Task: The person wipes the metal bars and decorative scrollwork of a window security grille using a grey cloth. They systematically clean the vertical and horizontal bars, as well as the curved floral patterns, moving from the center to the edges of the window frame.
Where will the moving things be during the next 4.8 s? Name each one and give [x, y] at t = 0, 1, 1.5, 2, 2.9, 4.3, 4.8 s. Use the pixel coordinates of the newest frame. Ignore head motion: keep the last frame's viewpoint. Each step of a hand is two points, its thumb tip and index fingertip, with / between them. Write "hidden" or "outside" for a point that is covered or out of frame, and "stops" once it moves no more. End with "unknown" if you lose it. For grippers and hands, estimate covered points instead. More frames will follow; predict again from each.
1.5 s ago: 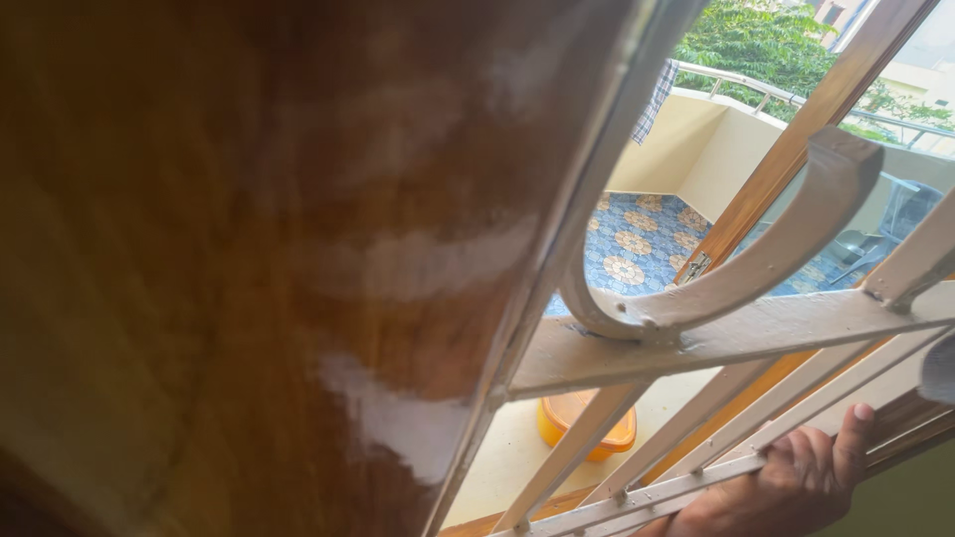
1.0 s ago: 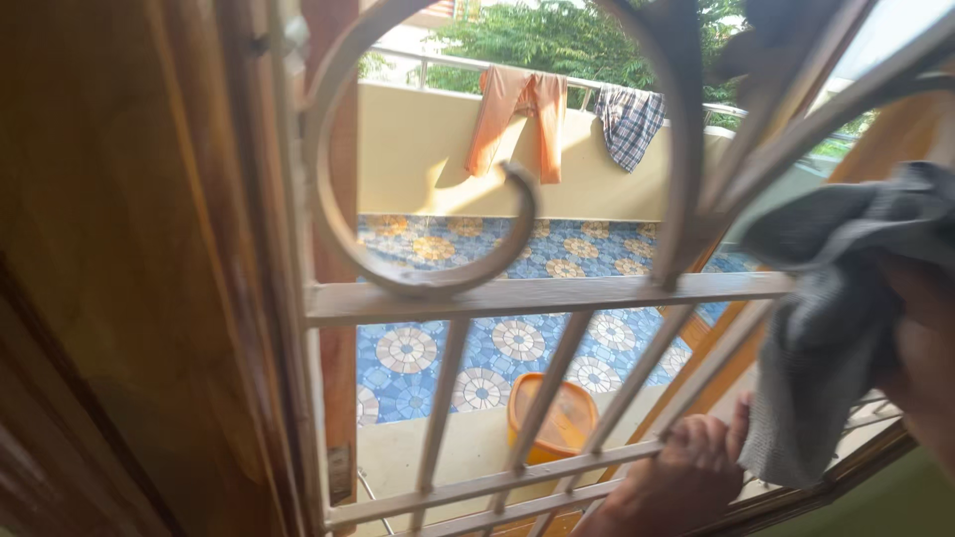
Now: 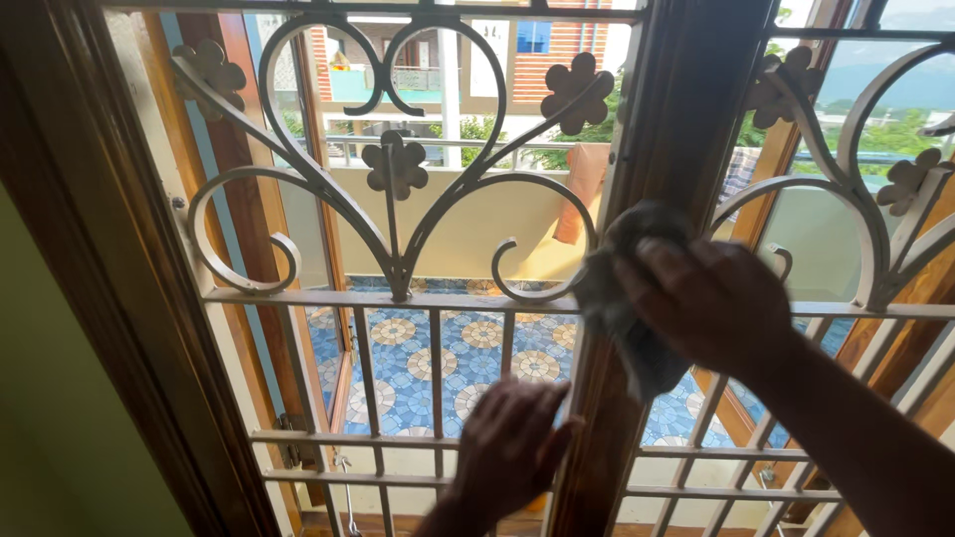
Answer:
grey cloth: [634, 298] [696, 339] [724, 398] [677, 318] [592, 356] [581, 176] [576, 177]
left hand: [577, 427]/[567, 387] [657, 314]/[653, 251] [673, 313]/[656, 257] [664, 344]/[649, 289] [610, 424]/[590, 361] [569, 187]/[551, 127] [569, 186]/[543, 124]
right hand: [638, 282]/[619, 260] [674, 375]/[676, 344] [729, 380]/[744, 370] [679, 292]/[672, 264] [582, 309]/[584, 290] [614, 177]/[615, 189] [637, 183]/[626, 191]

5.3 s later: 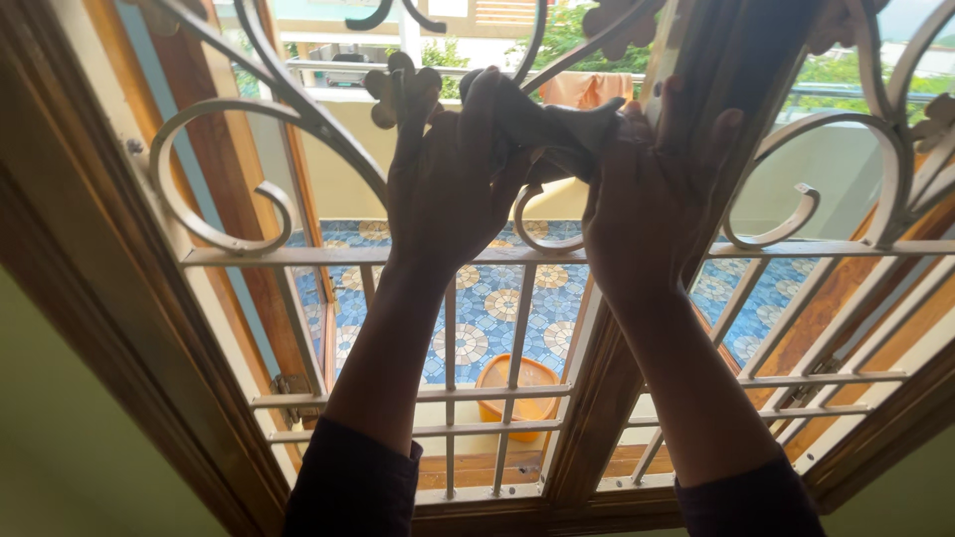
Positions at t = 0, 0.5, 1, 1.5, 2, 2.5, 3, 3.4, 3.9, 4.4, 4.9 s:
grey cloth: [555, 131] [500, 135] [537, 134] [534, 159] [524, 172] [550, 97] [547, 91] [536, 115] [560, 120] outside outside
left hand: [537, 147]/[490, 71] [491, 135]/[488, 105] [513, 156]/[478, 81] [528, 177]/[502, 118] [499, 162]/[490, 135] [512, 165]/[487, 130] [501, 164]/[490, 111] [492, 159]/[489, 134] [490, 170]/[489, 154] [400, 49]/outside [442, 60]/outside
right hand: [624, 148]/[618, 133] [530, 133]/[527, 109] [605, 144]/[604, 154] [587, 207]/[593, 191] [533, 252]/[548, 236] [599, 36]/[593, 17] [601, 10]/outside [510, 124]/[540, 102] [599, 152]/[595, 150] [499, 14]/outside [425, 10]/outside

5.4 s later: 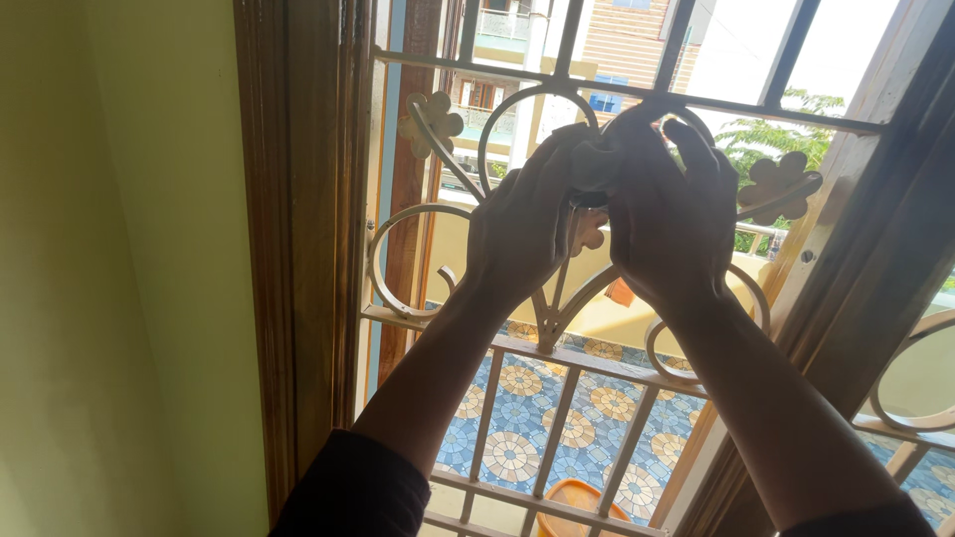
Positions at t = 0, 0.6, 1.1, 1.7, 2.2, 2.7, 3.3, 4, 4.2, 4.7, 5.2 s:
grey cloth: [592, 167] [614, 216] [597, 251] [553, 279] [582, 160] [558, 168] [543, 182] [516, 241] [491, 224] [423, 113] [435, 168]
left hand: [576, 188]/[583, 138] [589, 214]/[591, 170] [590, 246]/[577, 217] [506, 272]/[503, 257] [553, 147]/[571, 94] [511, 106]/[505, 99] [508, 185]/[480, 192] [503, 283]/[490, 280] [427, 263]/[430, 255] [426, 113]/[390, 92] [406, 145]/[396, 147]
right hand: [624, 178]/[625, 141] [652, 205]/[648, 191] [570, 301]/[567, 281] [557, 338]/[557, 293] [497, 294]/[526, 211] [507, 290]/[542, 222] [559, 270]/[557, 221] [516, 306]/[511, 267] [504, 301]/[497, 257] [444, 224]/[449, 149] [463, 224]/[455, 192]

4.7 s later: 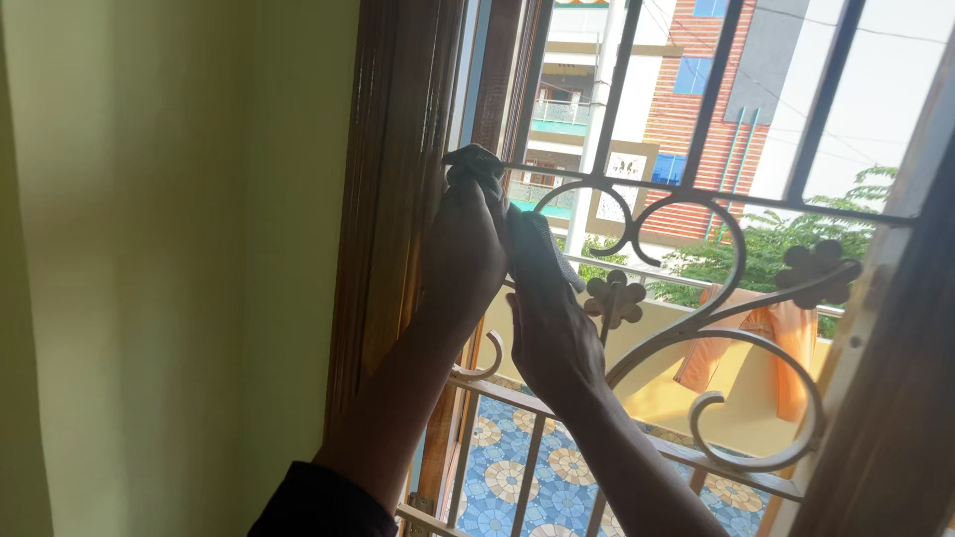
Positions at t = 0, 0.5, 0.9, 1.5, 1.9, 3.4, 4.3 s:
grey cloth: [500, 201] [508, 251] [497, 286] [539, 273] [543, 272] [496, 292] [594, 397]
left hand: [501, 199]/[471, 180] [482, 230]/[473, 230] [447, 283]/[433, 251] [519, 285]/[505, 277] [512, 281]/[502, 276] [475, 297]/[467, 312] [575, 398]/[568, 390]
right hand: [512, 303]/[522, 236] [531, 304]/[526, 276] [517, 313]/[514, 292] [527, 306]/[524, 297] [542, 317]/[532, 307] [524, 346]/[516, 313] [605, 432]/[591, 405]

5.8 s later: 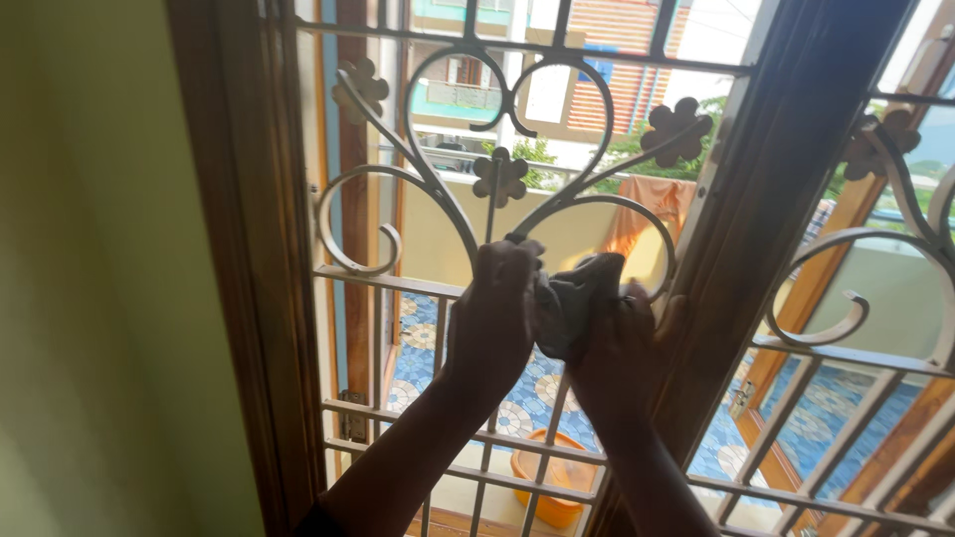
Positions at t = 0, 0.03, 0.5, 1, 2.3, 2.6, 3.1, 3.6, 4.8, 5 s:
grey cloth: [567, 303] [575, 298] [580, 300] [582, 304] [564, 253] [569, 259] [591, 281] [576, 327] [601, 217] [611, 233]
left hand: [528, 275]/[535, 250] [541, 277]/[545, 252] [570, 285]/[546, 313] [579, 301]/[553, 302] [581, 277]/[567, 265] [572, 273]/[556, 279] [572, 287]/[552, 259] [547, 336]/[551, 307] [558, 221]/[559, 180] [561, 236]/[555, 202]
right hand: [580, 314]/[604, 288] [574, 316]/[599, 287] [579, 311]/[584, 320] [580, 322]/[584, 308] [570, 221]/[572, 214] [589, 229]/[588, 235] [612, 297]/[609, 311] [606, 353]/[597, 352] [631, 222]/[642, 220] [636, 243]/[653, 236]

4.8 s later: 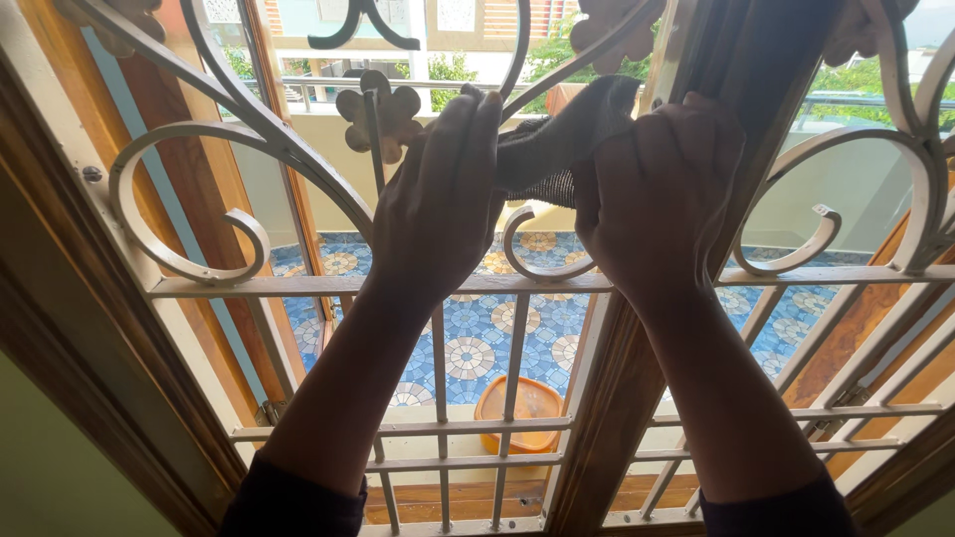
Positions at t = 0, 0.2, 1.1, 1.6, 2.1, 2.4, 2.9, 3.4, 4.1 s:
grey cloth: [552, 146] [568, 168] [531, 345] [521, 424] [525, 336] [536, 315] [533, 360] [528, 385] [520, 399]
left hand: [494, 157]/[489, 98] [502, 180]/[488, 132] [509, 349]/[495, 344] [482, 445]/[476, 415] [515, 358]/[492, 311] [531, 306]/[539, 313] [523, 341]/[537, 354] [529, 387]/[524, 389] [497, 393]/[496, 379]
right hand: [592, 148]/[608, 143] [602, 176]/[625, 166] [504, 373]/[527, 342] [528, 440]/[545, 404] [536, 372]/[531, 354] [502, 356]/[519, 320] [515, 400]/[518, 388] [508, 426]/[518, 414] [525, 399]/[540, 377]

